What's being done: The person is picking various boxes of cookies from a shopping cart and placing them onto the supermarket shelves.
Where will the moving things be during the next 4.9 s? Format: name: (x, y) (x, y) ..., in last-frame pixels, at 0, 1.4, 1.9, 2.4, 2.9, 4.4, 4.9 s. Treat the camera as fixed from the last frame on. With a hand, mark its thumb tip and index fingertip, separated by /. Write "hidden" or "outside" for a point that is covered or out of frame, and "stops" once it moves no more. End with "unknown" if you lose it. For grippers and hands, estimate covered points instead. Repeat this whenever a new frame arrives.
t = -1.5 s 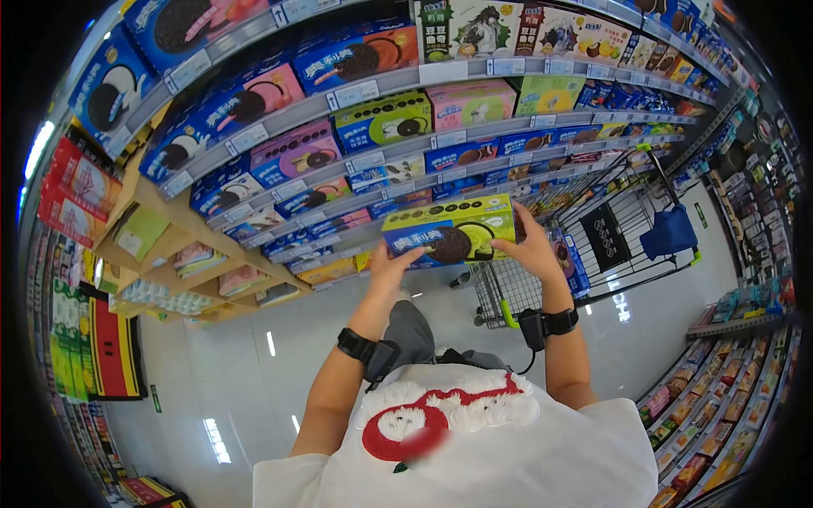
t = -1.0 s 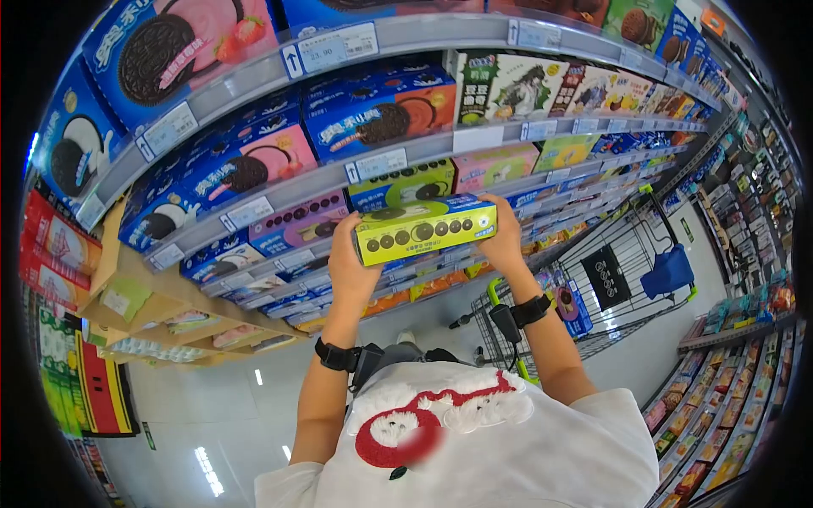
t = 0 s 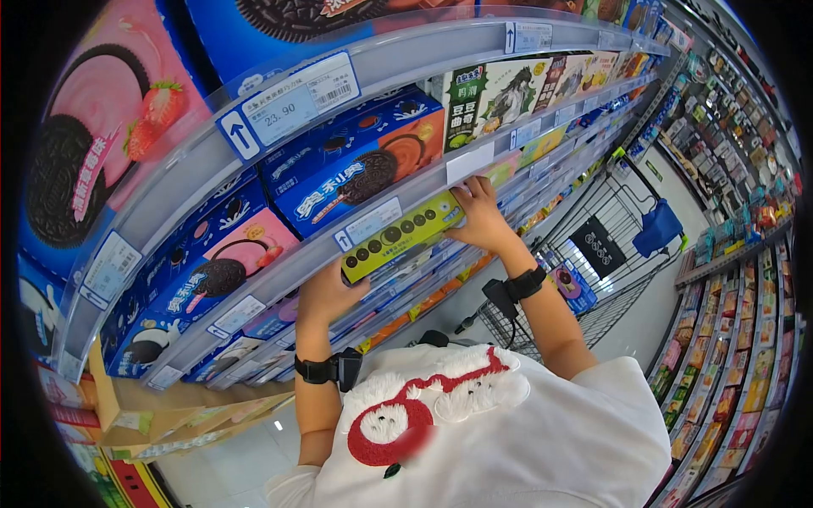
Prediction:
green and blue Oreo box: (401, 237) (394, 234) (375, 248) (374, 248) (375, 245) (393, 230) (393, 230)
left hand: (366, 281)/(351, 240) (366, 257)/(352, 236) (356, 226)/(349, 212) (365, 226)/(357, 212) (375, 225)/(366, 209) (672, 476)/(678, 448) unknown
right hand: (450, 232)/(450, 187) (435, 216)/(425, 167) (406, 243)/(387, 198) (400, 241)/(381, 209) (395, 246)/(379, 209) (724, 444)/(715, 427) unknown

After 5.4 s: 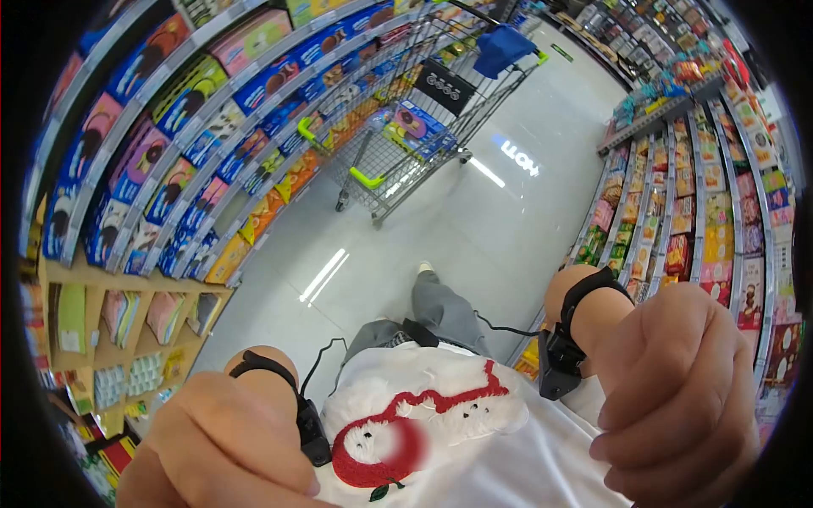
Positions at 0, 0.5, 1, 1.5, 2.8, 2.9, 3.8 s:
purple and blue Oreo box: (417, 126) (417, 126) (417, 126) (424, 121) (418, 104) (405, 97) (400, 262)
left hand: outside (461, 183)/(447, 173) (436, 114)/(431, 121) (420, 110)/(421, 120) (450, 83)/(438, 84) (451, 81)/(437, 77) (523, 323)/(451, 381)

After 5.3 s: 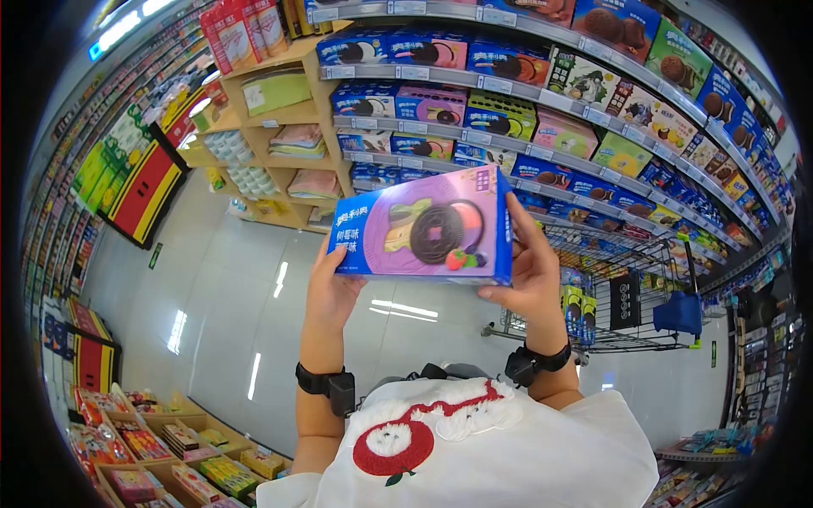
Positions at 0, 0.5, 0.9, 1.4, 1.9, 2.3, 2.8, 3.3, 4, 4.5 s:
purple and blue Oreo box: (422, 229) (365, 271) (331, 268) (322, 268) (364, 291) (449, 256) (531, 256) (562, 297) (588, 282) (599, 280)
left hand: (337, 246)/(349, 226) (310, 279)/(337, 272) (278, 307)/(287, 270) (276, 307)/(244, 252) (303, 295)/(268, 243) (375, 280)/(338, 209) (477, 276)/(459, 217) (523, 264)/(525, 278) (552, 236)/(550, 255) (555, 230)/(557, 251)
right hand: (476, 293)/(505, 195) (371, 335)/(391, 246) (386, 288)/(412, 215) (392, 321)/(440, 244) (420, 306)/(459, 237) (530, 253)/(551, 215) (581, 275)/(610, 223) (616, 288)/(600, 283) (657, 293)/(631, 278) (674, 288)/(643, 265)

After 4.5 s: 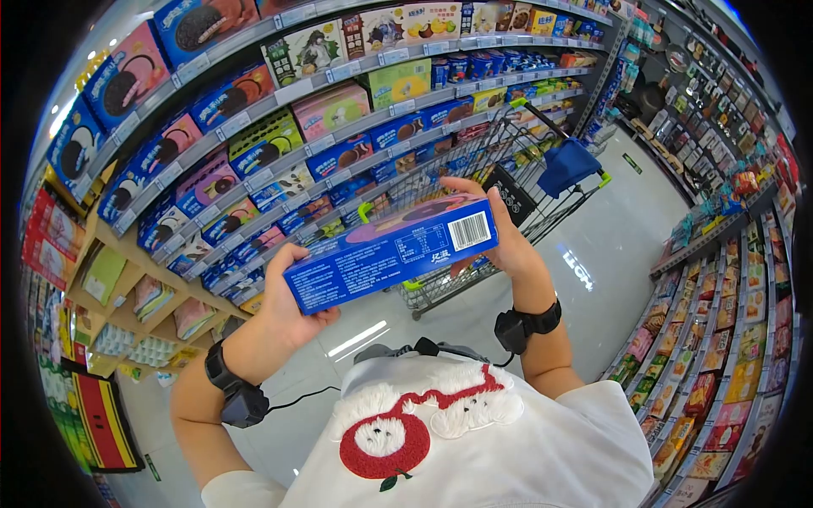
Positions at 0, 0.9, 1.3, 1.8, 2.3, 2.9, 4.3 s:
purple and blue Oreo box: (391, 251) (420, 256) (417, 267) (384, 296) (309, 366) (240, 463) (174, 308)
left hand: (305, 245)/(320, 265) (331, 248)/(344, 268) (329, 261)/(339, 282) (300, 301)/(310, 317) (240, 362)/(254, 371) (197, 452)/(214, 458) (155, 326)/(162, 312)
right hand: (496, 182)/(446, 183) (524, 196)/(474, 193) (523, 204)/(469, 205) (485, 216)/(431, 224) (392, 297)/(353, 296) (260, 437)/(247, 418) (176, 283)/(198, 256)

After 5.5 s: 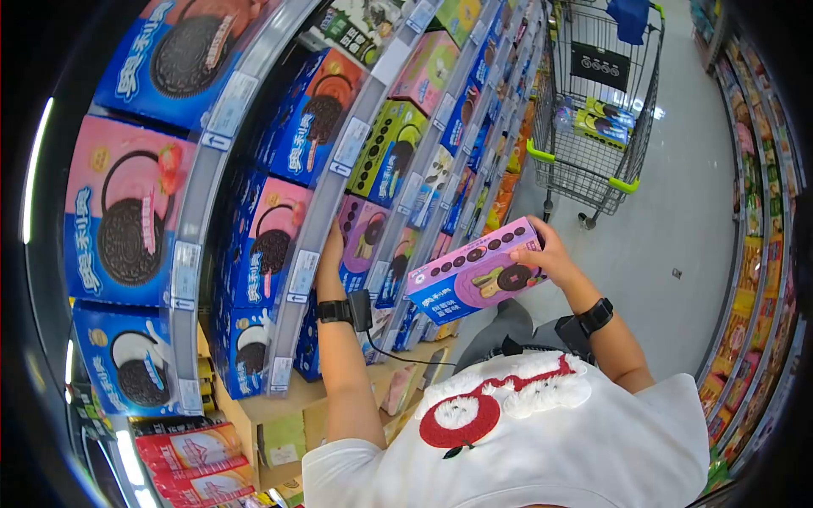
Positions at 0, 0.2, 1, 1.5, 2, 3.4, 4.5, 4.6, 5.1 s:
purple and blue Oreo box: (474, 271) (480, 264) (462, 267) (461, 283) (448, 324) (354, 261) (350, 253) stops
left hand: (331, 215)/(316, 209) (328, 212)/(316, 206) (337, 217)/(322, 217) (411, 336)/(393, 299) (415, 361)/(382, 352) (348, 311)/(313, 301) (346, 295)/(312, 286) (344, 294)/(311, 284) (344, 288)/(311, 279)
right hand: (512, 256)/(512, 229) (517, 250)/(518, 223) (487, 263)/(486, 234) (501, 250)/(494, 229) (497, 305)/(480, 267) (383, 230)/(356, 200) (368, 223)/(342, 192) stops

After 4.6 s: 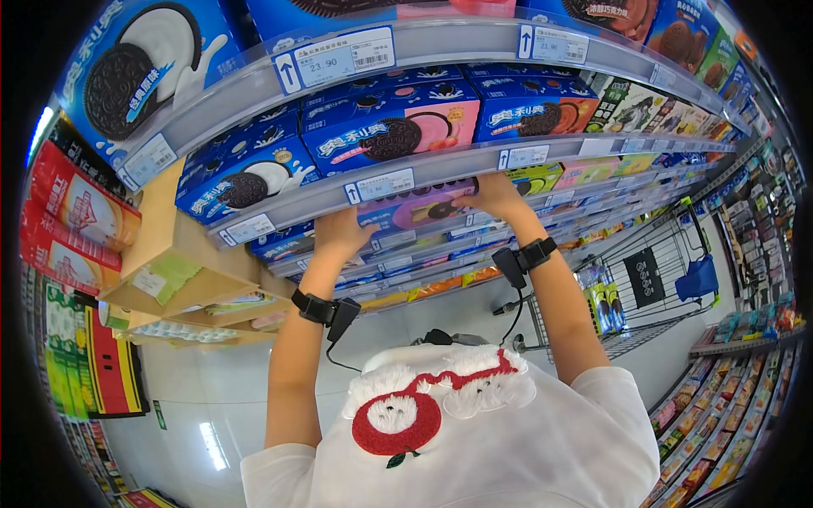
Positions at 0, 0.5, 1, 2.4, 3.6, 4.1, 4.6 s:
left hand: (376, 230)/(358, 190) (378, 224)/(361, 186) (415, 221)/(407, 176) outside (753, 414)/(757, 407) (695, 301)/(698, 289) (603, 309)/(596, 317)
right hand: (454, 204)/(463, 165) (453, 202)/(463, 169) (432, 217)/(418, 160) (479, 324)/(479, 308) (654, 374)/(656, 368) (640, 309)/(637, 306) (609, 318)/(608, 317)

